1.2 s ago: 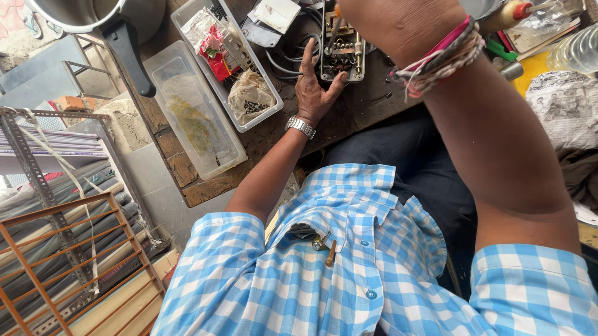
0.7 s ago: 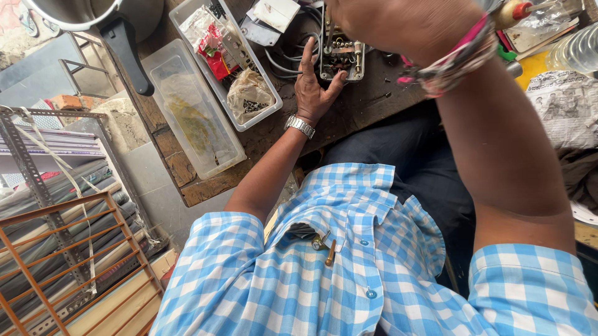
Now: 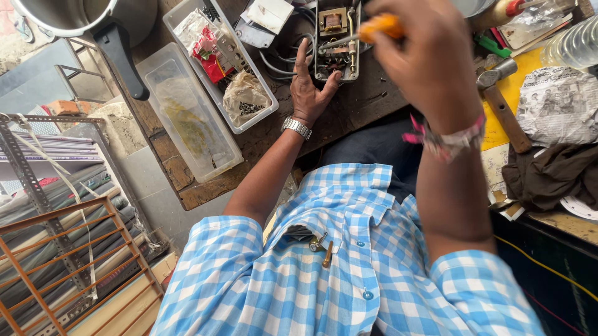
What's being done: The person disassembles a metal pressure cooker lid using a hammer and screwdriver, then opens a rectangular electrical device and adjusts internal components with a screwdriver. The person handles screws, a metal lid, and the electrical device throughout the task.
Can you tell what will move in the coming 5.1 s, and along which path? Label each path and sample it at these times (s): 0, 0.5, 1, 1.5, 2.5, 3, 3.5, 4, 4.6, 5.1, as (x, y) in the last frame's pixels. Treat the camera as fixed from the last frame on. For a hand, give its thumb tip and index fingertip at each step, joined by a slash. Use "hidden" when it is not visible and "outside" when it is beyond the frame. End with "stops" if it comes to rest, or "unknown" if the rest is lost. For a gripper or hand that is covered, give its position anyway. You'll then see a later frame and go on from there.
orange-handled screwdriver: (366, 33) (408, 91) (347, 96) (344, 102) stops
right hand: (379, 29)/(388, 16) (410, 108)/(415, 105) (343, 122)/(336, 115) (320, 49)/(334, 41) (322, 49)/(330, 42) stops

